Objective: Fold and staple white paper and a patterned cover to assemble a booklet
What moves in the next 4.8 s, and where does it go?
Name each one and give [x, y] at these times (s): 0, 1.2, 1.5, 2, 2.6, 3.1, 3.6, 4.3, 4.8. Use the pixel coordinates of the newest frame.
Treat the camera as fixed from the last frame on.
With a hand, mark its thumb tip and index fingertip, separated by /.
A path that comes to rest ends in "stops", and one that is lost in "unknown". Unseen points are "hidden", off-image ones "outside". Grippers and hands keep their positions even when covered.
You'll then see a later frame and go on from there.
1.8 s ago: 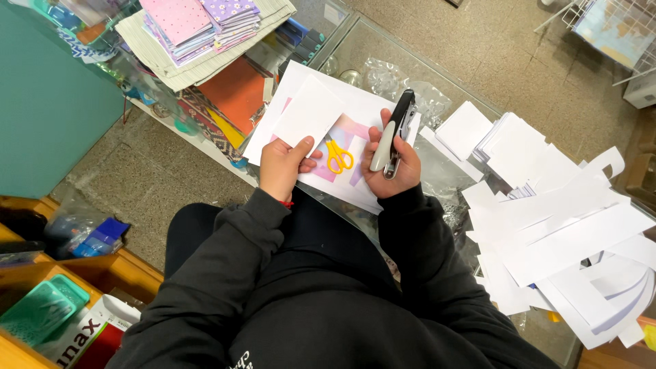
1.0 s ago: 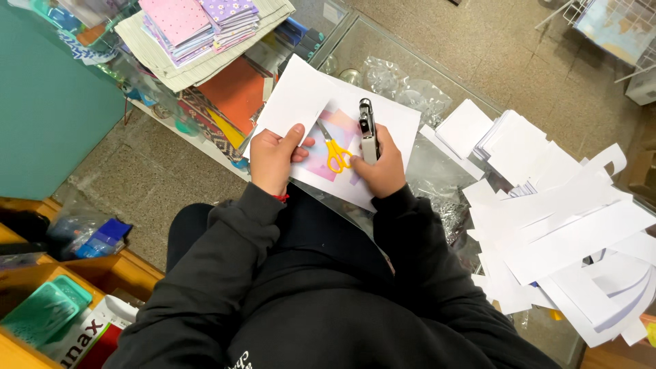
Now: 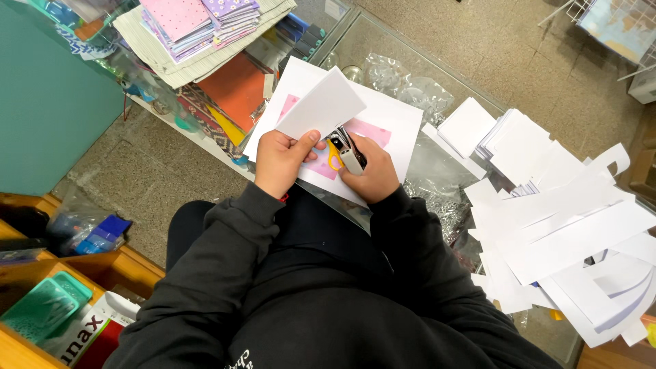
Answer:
folded white paper stack: [322, 107] [323, 112] [325, 114] [327, 116] [332, 117] [341, 119] [339, 116] [336, 115] [335, 111]
left hand: [315, 132]/[319, 144] [313, 134]/[317, 147] [314, 137]/[317, 149] [314, 140]/[315, 149] [321, 140]/[322, 150] [327, 140]/[329, 152] [329, 140]/[331, 156] [353, 161]/[339, 149] [333, 137]/[327, 134]
right hand: [340, 168]/[342, 135] [342, 170]/[338, 136] [348, 165]/[341, 134] [350, 169]/[339, 137] [341, 159]/[343, 146] [347, 156]/[355, 152] [346, 156]/[355, 158] [344, 156]/[350, 159] [340, 155]/[347, 156]

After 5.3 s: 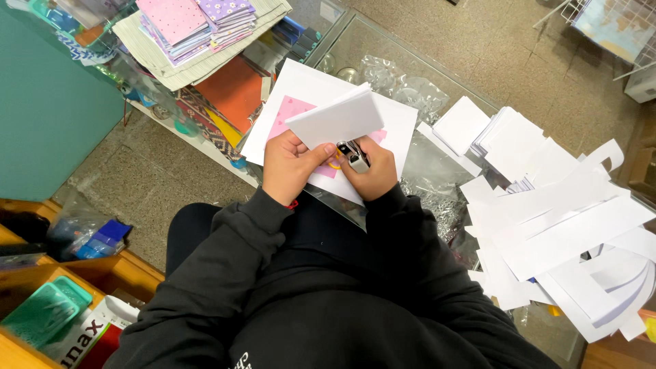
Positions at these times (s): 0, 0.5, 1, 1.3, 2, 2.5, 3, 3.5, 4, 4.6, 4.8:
folded white paper stack: [335, 117] [315, 103] [300, 102] [299, 106] [275, 121] [279, 131] [296, 138] [299, 137] [300, 139] [279, 119] [285, 116]
black and silver stapler: [353, 156] [345, 147] [363, 128] [397, 121] [391, 126] [383, 121] [396, 132] stops
yellow-handled scissors: [333, 161] [333, 161] [333, 161] [333, 161] [333, 161] [333, 161] [344, 119] [348, 132] stops
pastel heart-patterned cover sheet: hidden hidden [332, 142] [332, 142] [332, 142] [332, 142] [332, 142] [332, 142] [328, 139] [359, 94] [375, 92]
left hand: [336, 144]/[330, 141] [312, 128]/[309, 128] [299, 127]/[293, 120] [286, 123]/[281, 117] [249, 121]/[254, 115] [253, 132]/[251, 126] [272, 137]/[260, 139] [274, 134]/[262, 137] [276, 139]/[263, 142] [252, 118]/[259, 116] [259, 113]/[270, 111]
right hand: [337, 154]/[348, 154] [328, 158]/[344, 138] [349, 144]/[370, 126] [381, 138]/[414, 124] [380, 143]/[414, 125] [371, 136]/[379, 111] [349, 151]/[349, 139] [340, 148]/[342, 123] [331, 151]/[342, 136] [375, 113]/[376, 109] [390, 116]/[384, 115]

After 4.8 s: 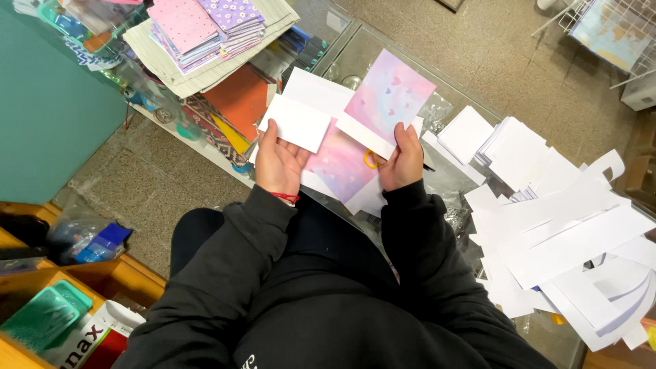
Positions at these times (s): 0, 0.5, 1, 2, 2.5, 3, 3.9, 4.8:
pastel heart-patterned cover sheet: [385, 101] [345, 126] [340, 131] [330, 153] [321, 152] [321, 152] [327, 145] [349, 142]
left hand: [270, 120]/[280, 118] [326, 139]/[303, 124] [308, 129]/[310, 121] [293, 125]/[301, 130] [285, 124]/[292, 131] [282, 125]/[291, 130] [283, 127]/[266, 97] [327, 147]/[322, 129]
right hand: [398, 125]/[392, 124] [351, 143]/[347, 141] [381, 131]/[354, 121] [357, 139]/[343, 133] [357, 136]/[340, 134] [356, 141]/[343, 140] [359, 139]/[354, 151] [367, 136]/[354, 134]

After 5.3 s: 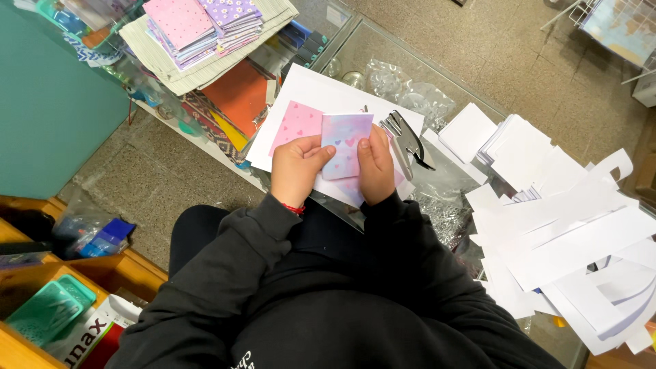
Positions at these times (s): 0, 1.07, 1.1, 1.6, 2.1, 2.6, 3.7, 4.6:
pastel heart-patterned cover sheet: [346, 146] [347, 160] [347, 160] [339, 169] [340, 168] [350, 159] [331, 139] [324, 160]
left hand: [337, 147]/[334, 137] [335, 159]/[333, 154] [335, 159]/[334, 155] [325, 148]/[327, 151] [325, 147]/[326, 152] [338, 167]/[335, 169] [333, 164]/[328, 159] [312, 148]/[308, 148]
right hand: [366, 139]/[360, 118] [369, 137]/[357, 147] [370, 137]/[358, 148] [359, 145]/[345, 156] [358, 141]/[344, 153] [374, 136]/[359, 149] [352, 140]/[346, 133] [340, 153]/[333, 143]

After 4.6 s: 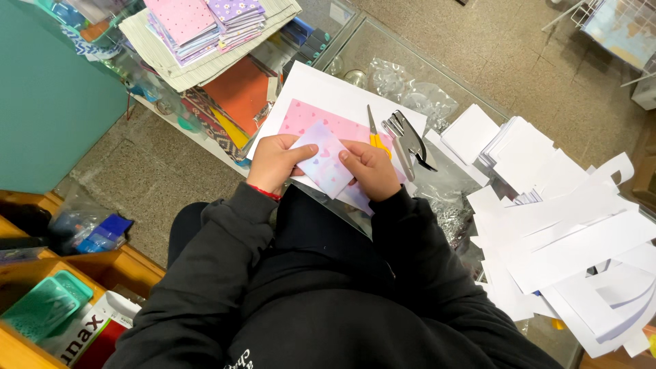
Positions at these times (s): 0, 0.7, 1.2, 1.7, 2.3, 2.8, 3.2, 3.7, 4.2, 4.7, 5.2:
pastel heart-patterned cover sheet: [325, 159] [330, 133] [332, 127] [334, 131] [330, 126] [338, 124] [335, 121] [338, 126] [335, 126] [334, 130] [333, 132]
left hand: [314, 147]/[309, 146] [313, 141]/[311, 142] [317, 148]/[313, 149] [316, 151]/[313, 151] [316, 145]/[313, 143] [322, 146]/[319, 145] [316, 142]/[312, 142] [326, 142]/[322, 141] [323, 141]/[320, 139] [314, 148]/[312, 146] [315, 150]/[311, 149]
right hand: [341, 152]/[334, 141] [338, 149]/[343, 150] [336, 154]/[340, 157] [371, 133]/[368, 139] [334, 154]/[335, 158] [319, 168]/[324, 171] [327, 159]/[328, 165] [355, 140]/[353, 148] [366, 133]/[360, 145] [370, 131]/[362, 145] [373, 131]/[363, 143]

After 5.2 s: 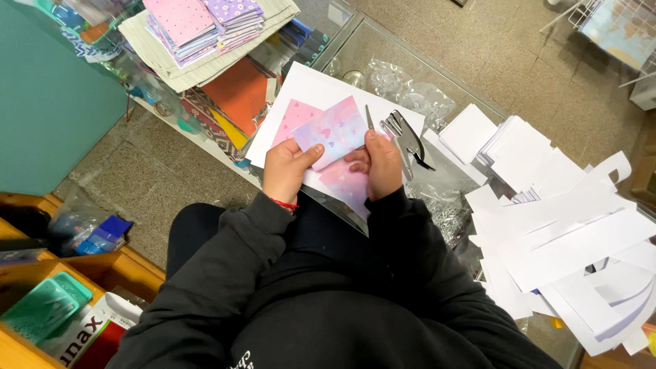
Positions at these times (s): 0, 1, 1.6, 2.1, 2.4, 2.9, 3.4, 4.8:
black and silver stapler: [406, 138] [406, 138] [406, 138] [406, 138] [403, 129] [406, 124] [430, 119] [364, 145]
pastel heart-patterned cover sheet: [331, 132] [331, 128] [328, 125] [316, 125] [311, 120] [304, 115] [300, 111] [305, 114]
left hand: [313, 150]/[310, 149] [309, 144]/[307, 144] [306, 137]/[304, 135] [304, 139]/[303, 139] [300, 133]/[299, 134] [292, 128]/[292, 129] [288, 124]/[289, 123] [296, 126]/[295, 128]
right hand: [371, 131]/[361, 142] [369, 129]/[360, 134] [361, 136]/[361, 124] [372, 132]/[375, 112] [390, 153]/[422, 124] [396, 149]/[416, 131] [429, 120]/[417, 111] [360, 159]/[360, 136]

